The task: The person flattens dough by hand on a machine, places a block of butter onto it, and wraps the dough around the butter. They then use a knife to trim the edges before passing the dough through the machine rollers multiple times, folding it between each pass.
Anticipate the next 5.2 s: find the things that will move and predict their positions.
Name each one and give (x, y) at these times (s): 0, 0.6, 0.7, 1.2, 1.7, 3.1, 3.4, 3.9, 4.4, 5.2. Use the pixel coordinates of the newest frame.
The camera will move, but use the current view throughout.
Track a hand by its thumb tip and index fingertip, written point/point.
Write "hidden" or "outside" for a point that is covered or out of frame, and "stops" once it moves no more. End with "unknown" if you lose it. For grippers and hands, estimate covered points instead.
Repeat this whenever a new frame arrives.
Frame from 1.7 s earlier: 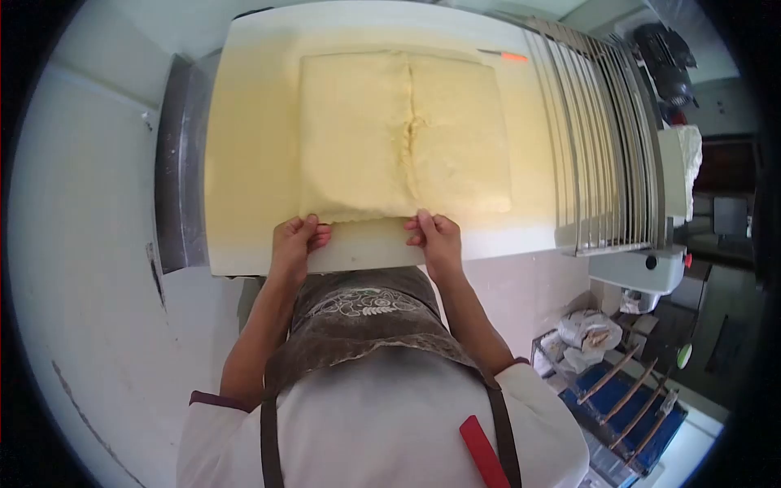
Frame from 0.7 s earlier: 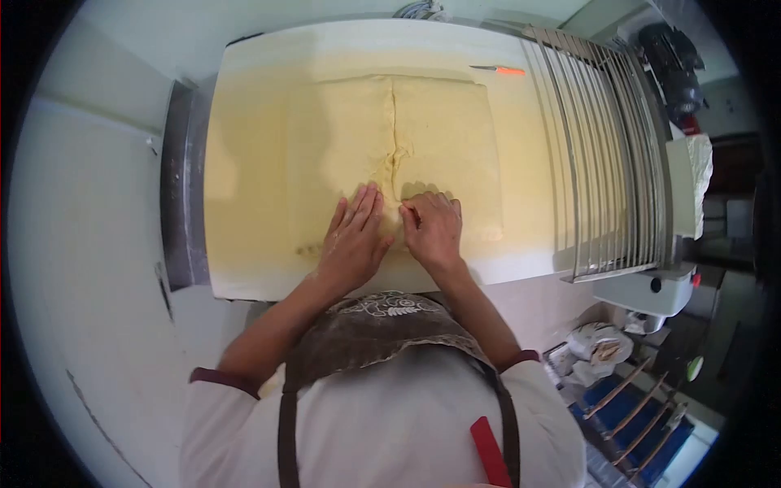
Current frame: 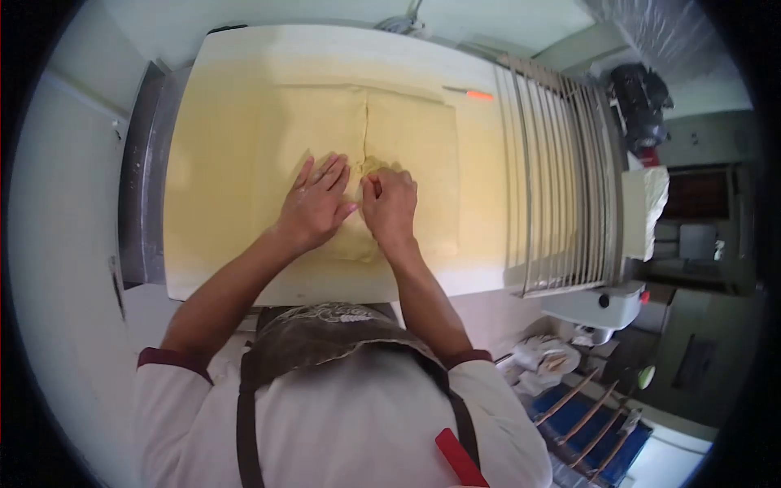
folded yellow dough slab: (359, 168) (357, 176) (357, 179) (355, 179) (358, 184) (345, 186) (352, 171) (351, 175) (354, 168) (354, 168)
small orange-handled knife: (469, 93) (469, 93) (469, 93) (469, 93) (469, 93) (462, 133) (466, 136) (470, 202) (474, 280) (264, 90)
left hand: (347, 200)/(345, 172) (344, 135)/(356, 106) (344, 135)/(357, 107) (341, 105)/(356, 92) (355, 85)/(357, 84) (378, 89)/(371, 86) (456, 135)/(460, 110) (461, 138)/(464, 112) (461, 201)/(461, 206) (259, 93)/(263, 88)
right hand: (364, 184)/(374, 180) (363, 156)/(369, 154) (361, 158)/(368, 154) (367, 125)/(374, 125) (371, 109)/(377, 109) (473, 134)/(474, 128) (476, 134)/(473, 125) (478, 210)/(478, 199) (486, 285)/(484, 267) (371, 246)/(376, 227)

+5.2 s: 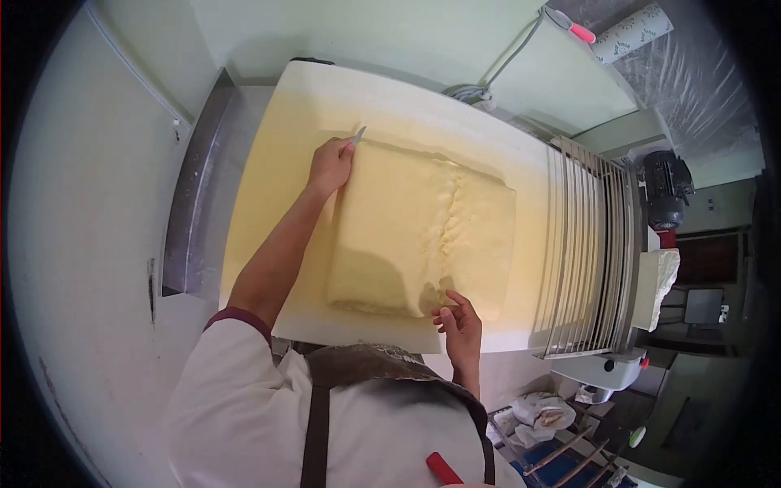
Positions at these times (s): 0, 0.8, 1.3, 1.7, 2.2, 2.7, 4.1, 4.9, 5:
small orange-handled knife: (354, 142) (355, 354) (514, 377) hidden hidden hidden hidden hidden hidden
left hand: (352, 146)/(354, 140) (356, 353)/(356, 352) (436, 295)/(434, 280) (333, 228)/(313, 213) (331, 228)/(332, 224) (344, 287)/(333, 266) outside outside (291, 432)/(299, 422)
right hand: (443, 311)/(447, 294) (454, 347)/(451, 329) (516, 380)/(512, 377) (536, 331)/(539, 328) (674, 294)/(672, 292) (677, 310)/(675, 304) (449, 313)/(451, 292) (554, 328)/(550, 321) (524, 316)/(519, 311)

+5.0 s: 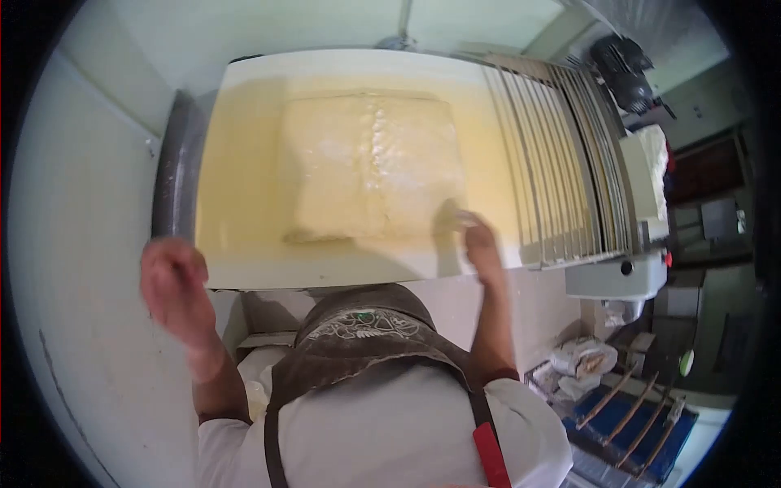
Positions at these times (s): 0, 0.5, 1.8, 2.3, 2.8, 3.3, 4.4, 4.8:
folded yellow dough slab: (372, 167) (372, 167) (366, 179) (424, 137) (419, 153) (414, 130) (425, 132) (429, 136)
left hand: (161, 265)/(177, 268) (308, 169)/(295, 143) (311, 103)/(304, 108) (448, 43)/(443, 37) (381, 72)/(363, 71) (354, 74)/(350, 72) (375, 85)/(355, 66) (349, 141)/(339, 137)
right hand: (493, 217)/(487, 215) (436, 219)/(429, 209) (447, 108)/(428, 107) (519, 143)/(487, 130) (459, 77)/(470, 80) (352, 70)/(362, 48) (434, 72)/(448, 53) (479, 123)/(498, 108)

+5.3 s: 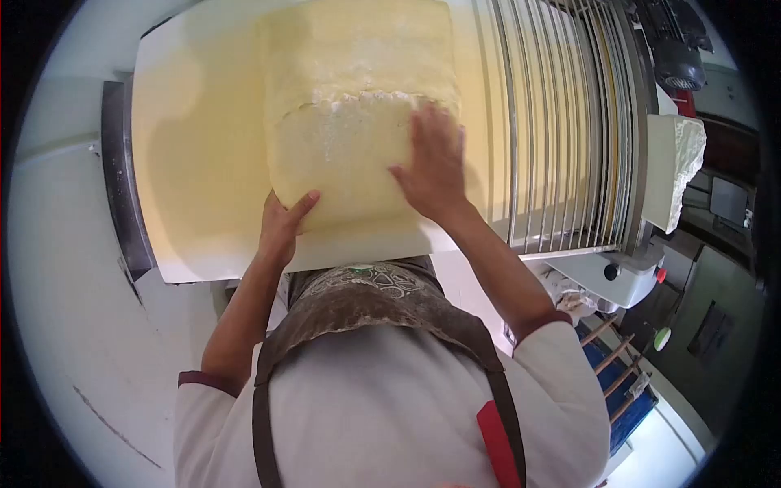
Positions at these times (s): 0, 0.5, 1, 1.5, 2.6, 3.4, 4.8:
folded yellow dough slab: (362, 110) (342, 113) (328, 116) (315, 106) (361, 94) (373, 113) (359, 108)
left hand: (314, 190)/(306, 179) (305, 197)/(303, 178) (297, 209)/(300, 195) (269, 180)/(264, 157) (393, 88)/(392, 57) (464, 122)/(460, 78) (322, 112)/(284, 79)
right hand: (402, 164)/(430, 116) (337, 154)/(356, 103) (293, 159)/(311, 108) (280, 133)/(308, 78) (337, 50)/(357, 7) (403, 85)/(416, 41) (480, 126)/(497, 97)

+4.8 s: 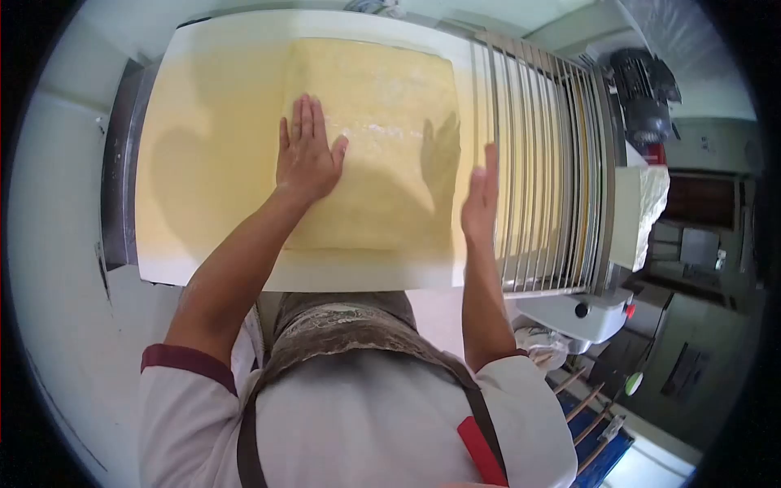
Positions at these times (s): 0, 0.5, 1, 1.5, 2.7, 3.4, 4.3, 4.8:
folded yellow dough slab: (369, 144) (383, 151) (398, 155) (398, 155) hidden hidden hidden hidden
left hand: (340, 139)/(313, 102) (345, 184)/(322, 147) (474, 225)/(462, 196) (538, 356)/(532, 347) (584, 349)/(584, 340) (585, 344)/(582, 341) (581, 343)/(574, 338) (583, 344)/(574, 340)
right hand: (473, 168)/(488, 147) (637, 317)/(646, 303) (636, 283)/(624, 279) (629, 278)/(618, 272) (621, 335)/(623, 335) (572, 337)/(569, 317) (588, 354)/(584, 340) (624, 320)/(630, 321)

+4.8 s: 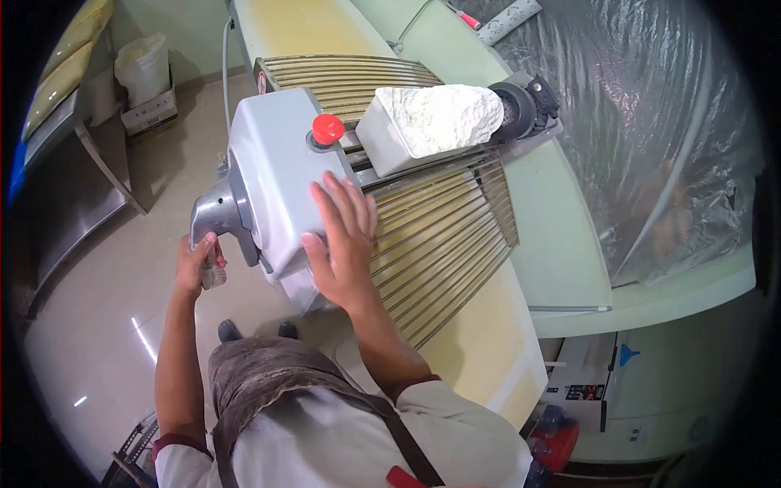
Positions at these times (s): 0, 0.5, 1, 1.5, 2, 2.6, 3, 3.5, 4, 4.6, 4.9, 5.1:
folded yellow dough slab: hidden hidden hidden hidden hidden hidden hidden (422, 260) (371, 222) (371, 222) hidden hidden
grey metal dough sheeter adjustment lever: (210, 221) (216, 219) (223, 218) (218, 211) (217, 211) (227, 221) (227, 218) (207, 206) (174, 205) (199, 207) (219, 211) (223, 213)
left hand: (213, 233)/(215, 249) (216, 246)/(220, 256) (214, 243)/(214, 242) (219, 231)/(219, 233) (219, 230)/(215, 238) (223, 244)/(220, 248) (216, 241)/(215, 235) (214, 226)/(212, 224) (189, 216)/(183, 204) (210, 223)/(197, 217) (213, 230)/(213, 228) (217, 237)/(216, 236)
right hand: (307, 231)/(314, 185) (363, 219)/(365, 195) (370, 220)/(362, 205) (292, 194)/(288, 155) (259, 133)/(257, 120) (250, 98)/(271, 103) (254, 86)/(273, 86) (485, 324)/(499, 318) (443, 308)/(457, 296) (471, 300)/(479, 287) (371, 228)/(357, 212) (385, 224)/(363, 204)

